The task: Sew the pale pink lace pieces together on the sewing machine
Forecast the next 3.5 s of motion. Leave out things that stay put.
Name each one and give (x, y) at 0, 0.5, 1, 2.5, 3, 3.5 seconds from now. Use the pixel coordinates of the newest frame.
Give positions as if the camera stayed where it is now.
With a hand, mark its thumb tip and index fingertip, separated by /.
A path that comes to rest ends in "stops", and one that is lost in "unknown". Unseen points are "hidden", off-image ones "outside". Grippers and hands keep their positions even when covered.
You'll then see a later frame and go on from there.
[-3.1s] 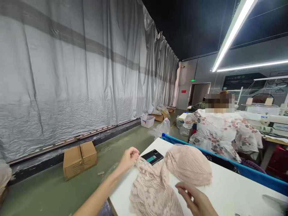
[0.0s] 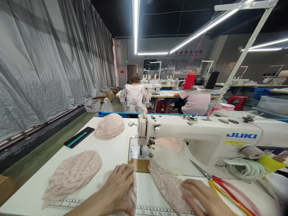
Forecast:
pale pink lace piece: (120, 189) (117, 178) (117, 178) (121, 176) (124, 170) (126, 164)
smooth pale pink lining piece: (169, 145) (169, 145) (169, 145) (169, 145) (168, 147) (171, 151)
left hand: outside/(134, 185) (153, 202)/(166, 182) (154, 188)/(154, 193) (136, 199)/(146, 186) unknown
right hand: (188, 196)/(181, 187) (172, 184)/(164, 172) (182, 175)/(182, 181) (160, 206)/(151, 183) (167, 137)/(168, 133) (192, 150)/(183, 145)

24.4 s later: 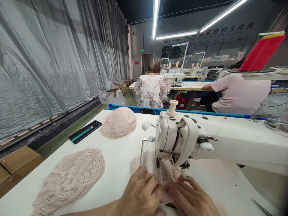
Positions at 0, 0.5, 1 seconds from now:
left hand: (159, 188)/(159, 192) (159, 182)/(155, 190) (161, 186)/(157, 193)
right hand: (174, 194)/(169, 201) (173, 196)/(168, 199) (174, 190)/(166, 191)

